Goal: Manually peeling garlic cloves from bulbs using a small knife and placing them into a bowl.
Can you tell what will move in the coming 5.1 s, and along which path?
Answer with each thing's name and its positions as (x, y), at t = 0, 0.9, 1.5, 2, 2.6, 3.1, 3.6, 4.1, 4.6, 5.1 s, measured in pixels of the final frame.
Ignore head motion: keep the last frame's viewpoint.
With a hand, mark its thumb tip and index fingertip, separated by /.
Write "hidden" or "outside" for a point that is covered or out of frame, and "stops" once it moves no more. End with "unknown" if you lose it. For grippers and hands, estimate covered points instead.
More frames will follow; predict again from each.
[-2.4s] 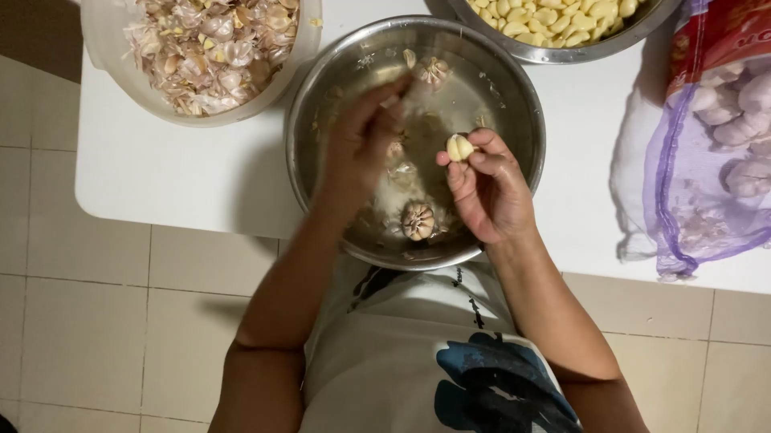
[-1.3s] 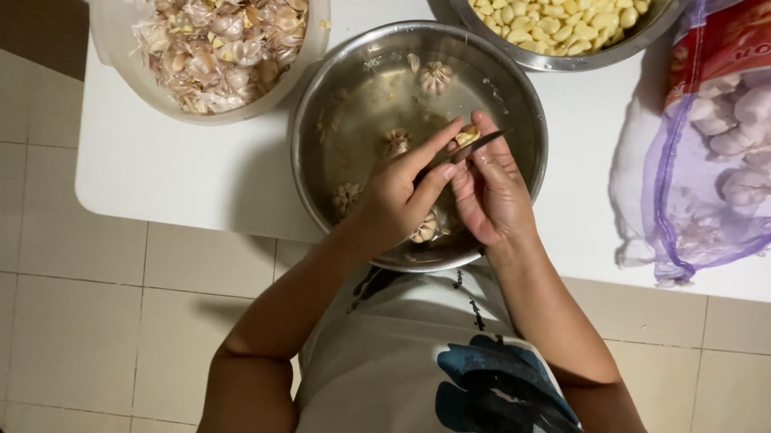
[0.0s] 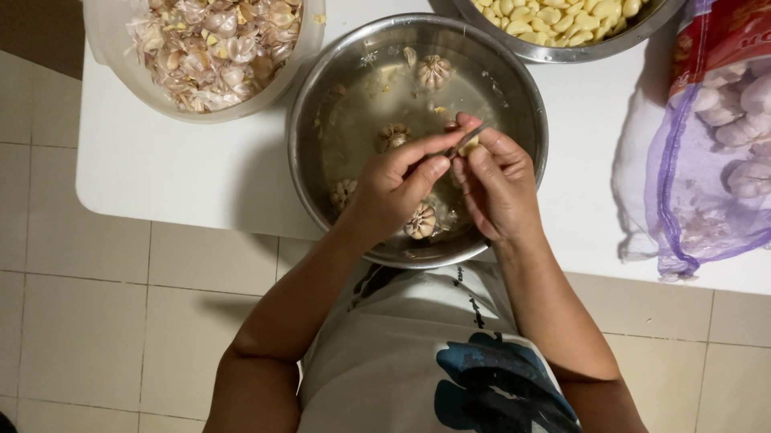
small paring knife: (455, 148) (440, 132) (445, 147) (447, 153) (442, 147) (433, 151) (420, 139) (453, 154) (450, 152) (427, 148)
left hand: (441, 158)/(457, 134) (424, 154)/(438, 131) (438, 161)/(450, 122) (441, 168)/(453, 133) (436, 165)/(450, 135) (428, 164)/(440, 138) (412, 147)/(423, 119) (456, 166)/(476, 125) (447, 162)/(468, 125) (432, 155)/(448, 122)
right hand: (474, 148)/(466, 120) (483, 139)/(466, 124) (467, 151)/(453, 133) (462, 149)/(471, 130) (458, 146)/(469, 124) (484, 138)/(472, 115) (489, 143)/(464, 105) (487, 142)/(468, 96) (496, 129)/(461, 104) (478, 142)/(470, 123)

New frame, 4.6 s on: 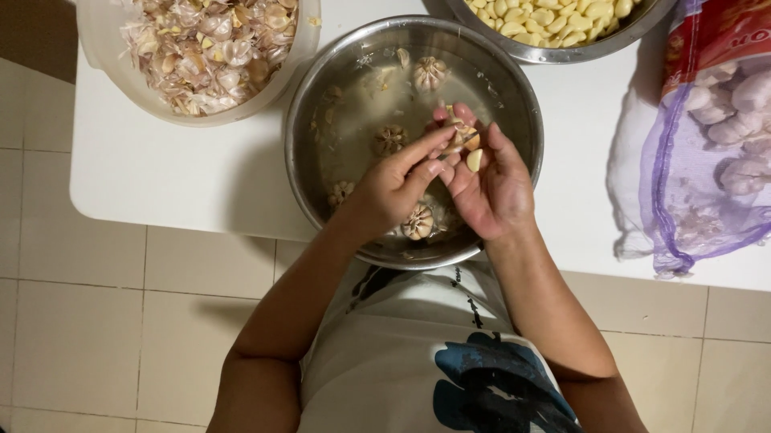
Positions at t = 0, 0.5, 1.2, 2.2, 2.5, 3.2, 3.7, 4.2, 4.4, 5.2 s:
small paring knife: (446, 153) (423, 150) (445, 157) (442, 147) (443, 156) (432, 141) (409, 119) (439, 155) (438, 155) (434, 149)
handful of garlic cloves: (469, 142) (456, 138) (461, 156) (458, 150) (464, 153) (457, 147) (453, 150) (458, 155) (458, 155) (452, 144)
left hand: (443, 163)/(463, 126) (428, 156)/(443, 123) (451, 168)/(467, 134) (439, 170)/(450, 136) (447, 169)/(460, 131) (424, 152)/(438, 124) (398, 141)/(409, 108) (439, 177)/(448, 130) (438, 168)/(451, 125) (421, 166)/(433, 136)
right hand: (491, 130)/(456, 105) (474, 143)/(465, 124) (468, 144)/(464, 126) (478, 143)/(474, 127) (475, 144)/(476, 128) (467, 152)/(467, 125) (461, 159)/(454, 127) (467, 149)/(464, 128) (465, 153)/(463, 133) (465, 145)/(461, 126)

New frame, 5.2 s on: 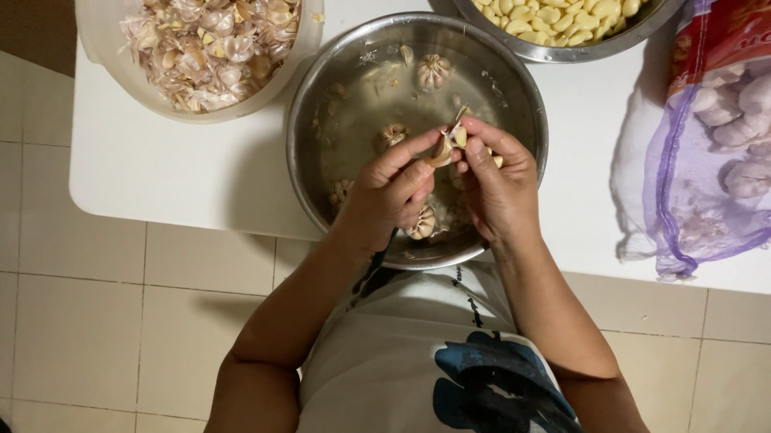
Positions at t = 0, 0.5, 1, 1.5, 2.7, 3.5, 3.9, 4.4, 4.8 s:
small paring knife: (438, 147) (435, 148) (429, 148) (431, 139) (436, 151) (423, 151) (403, 147) (295, 104) (225, 76)
handful of garlic cloves: (457, 142) (458, 137) (458, 143) (463, 149) (462, 147) (480, 136) (497, 125) (488, 128) (488, 129)
piece of garlic skin: hidden hidden (429, 153) (429, 154) (446, 156) (431, 152) (407, 136) hidden hidden
left hand: (426, 164)/(438, 133) (430, 165)/(447, 137) (414, 170)/(430, 136) (415, 167)/(427, 135) (427, 172)/(444, 139) (411, 169)/(428, 136) (398, 156)/(411, 120) outside/(197, 33) outside
right hand: (471, 144)/(466, 124) (467, 140)/(464, 120) (471, 142)/(460, 125) (473, 149)/(458, 134) (473, 153)/(463, 131) (485, 145)/(491, 128) (501, 136)/(513, 121) (488, 139)/(499, 120) (489, 139)/(497, 119)

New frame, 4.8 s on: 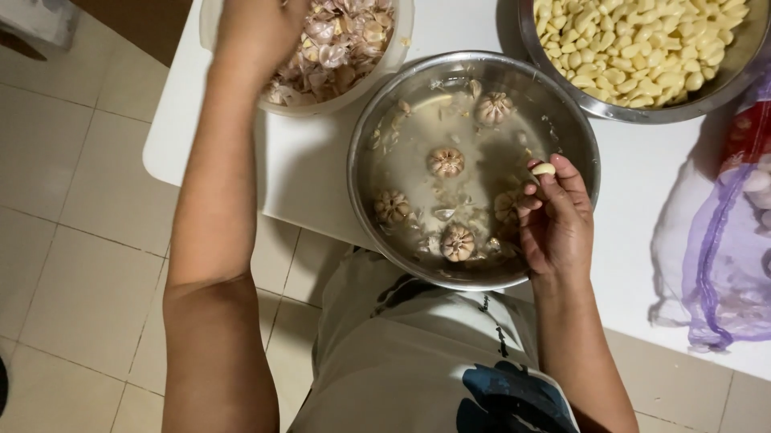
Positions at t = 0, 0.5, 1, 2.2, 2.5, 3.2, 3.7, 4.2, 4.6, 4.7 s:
small paring knife: (311, 81) (251, 46) hidden hidden (467, 129) (456, 100) (449, 94) (432, 99) (427, 71) (423, 69)
handful of garlic cloves: (543, 170) (539, 173) (539, 189) hidden hidden hidden hidden hidden hidden hidden
left hand: outside (309, 26)/(304, 27) outside (456, 141)/(459, 142) (462, 156)/(470, 126) (466, 111)/(465, 108) (461, 102)/(458, 102) (455, 97)/(455, 95) (440, 80)/(447, 84) (436, 77)/(443, 75)
right hand: (543, 179)/(554, 163) (539, 181)/(550, 166) (543, 183)/(551, 165) (535, 172)/(522, 170) (504, 203)/(501, 166) (472, 227)/(466, 232) (411, 251)/(397, 230) (418, 259)/(405, 258) (474, 144)/(461, 145) (482, 102)/(468, 98)

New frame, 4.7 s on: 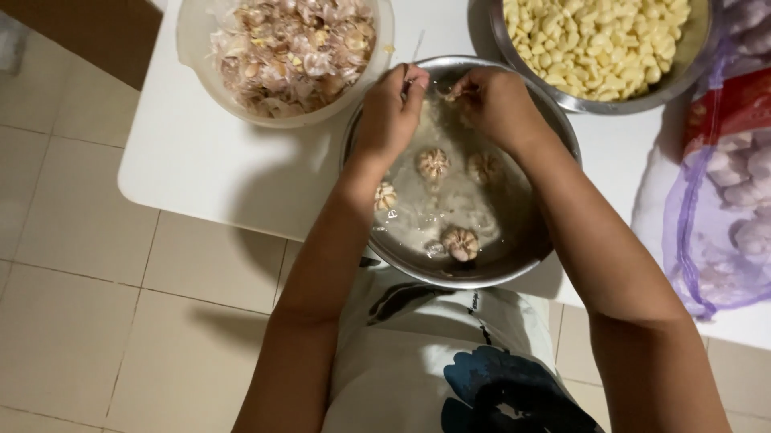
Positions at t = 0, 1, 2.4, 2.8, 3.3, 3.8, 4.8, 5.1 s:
left hand: (422, 78)/(427, 77) (416, 90)/(418, 83) (416, 104)/(417, 95) (416, 94)/(418, 88) (407, 83)/(418, 82) (404, 77)/(410, 62) (410, 77)/(423, 76) (417, 78)/(429, 87)
right hand: (465, 101)/(452, 98) (448, 113)/(439, 100) (378, 9)/(386, 8) (487, 127)/(478, 120) (410, 157)/(398, 153) (391, 140)/(392, 147) (488, 122)/(488, 129) (512, 160)/(511, 169)

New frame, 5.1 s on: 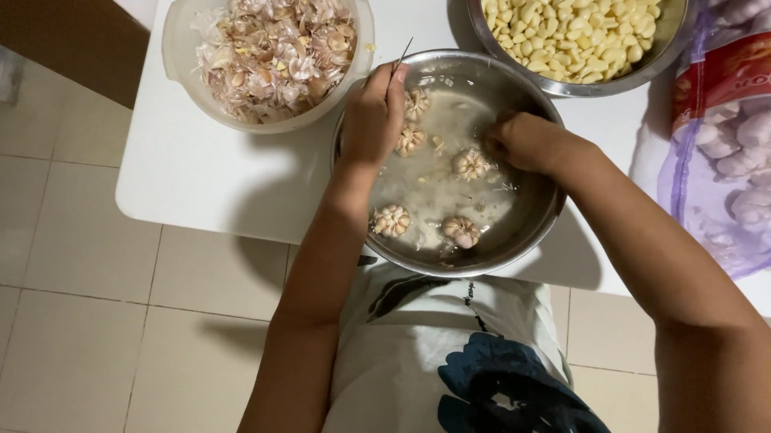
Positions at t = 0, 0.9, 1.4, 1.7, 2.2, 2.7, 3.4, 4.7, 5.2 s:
small paring knife: (394, 72) (399, 69) (402, 71) (390, 67) (386, 66) (381, 65) (377, 63) hidden hidden
left hand: (397, 73)/(411, 82) (399, 74)/(416, 80) (403, 75)/(417, 78) (394, 72)/(409, 73) (392, 74)/(406, 71) (389, 72)/(402, 70) (385, 71)/(397, 68) (407, 95)/(403, 120) (407, 100)/(398, 119)
right hand: (500, 148)/(501, 157) (481, 146)/(503, 165) (467, 215)/(462, 222) (470, 149)/(461, 149) (413, 251)/(402, 237) (386, 167)/(380, 162) (409, 109)/(407, 103) unknown

